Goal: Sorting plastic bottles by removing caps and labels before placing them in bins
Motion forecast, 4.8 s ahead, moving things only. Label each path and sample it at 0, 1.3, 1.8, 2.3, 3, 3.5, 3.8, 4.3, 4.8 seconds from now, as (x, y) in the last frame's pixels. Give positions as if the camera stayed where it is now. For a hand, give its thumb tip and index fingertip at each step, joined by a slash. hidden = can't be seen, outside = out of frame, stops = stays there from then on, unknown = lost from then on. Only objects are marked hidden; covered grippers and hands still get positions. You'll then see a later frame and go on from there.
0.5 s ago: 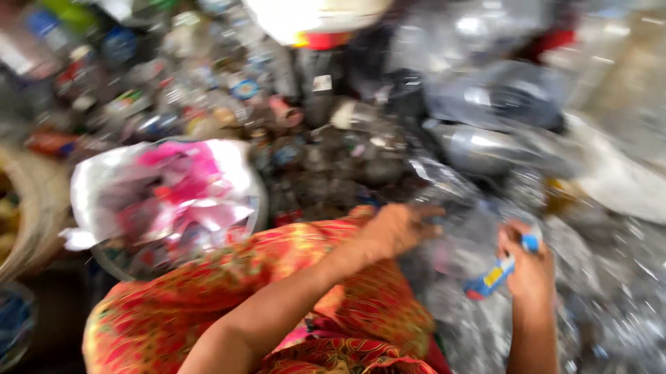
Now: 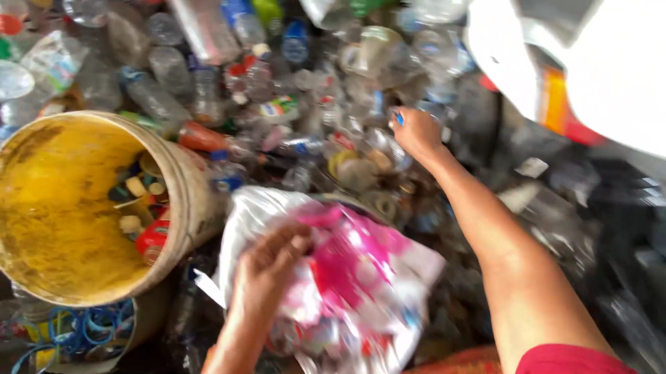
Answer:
blue utility knife: (400, 118) (349, 125) (476, 314) outside (230, 294) outside outside outside outside
clear unlabeled plastic bottle: hidden (278, 98) (253, 365) outside outside outside outside hidden hidden
light blue bottle cap: hidden (247, 67) (233, 227) (158, 261) outside hidden hidden hidden hidden
left hand: (301, 246)/(306, 233) (264, 233)/(276, 215) (319, 273)/(292, 233) outside outside outside outside outside outside
right hand: (394, 124)/(396, 115) (325, 134)/(306, 86) (438, 268)/(432, 256) outside outside/(184, 268) outside/(387, 373) outside outside outside

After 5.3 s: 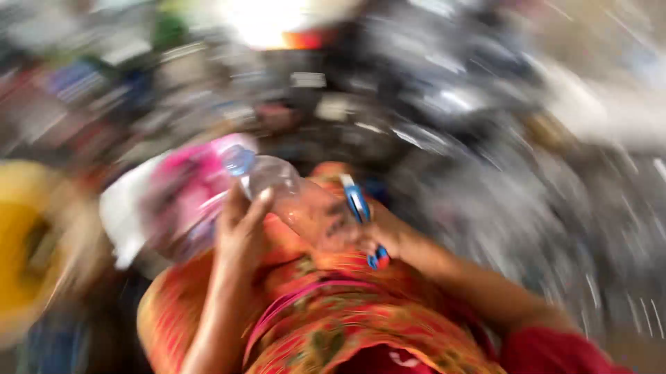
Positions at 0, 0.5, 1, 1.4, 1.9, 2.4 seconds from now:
blue utility knife: (363, 220) (570, 274) (260, 96) outside (187, 81) (239, 116)
clear unlabeled plastic bottle: (297, 202) (513, 209) hidden hidden hidden hidden
labeled clear water bottle with blue cap: outside outside outside outside (137, 73) (107, 112)
left hand: (268, 192)/(252, 169) (461, 244)/(472, 219) (190, 171)/(195, 164) (144, 159)/(149, 155) (149, 165)/(153, 153) (131, 111)/(119, 98)
right hand: (339, 232)/(335, 220) (552, 254)/(588, 249) (251, 102)/(247, 100) outside (175, 96)/(181, 92) (231, 150)/(220, 131)

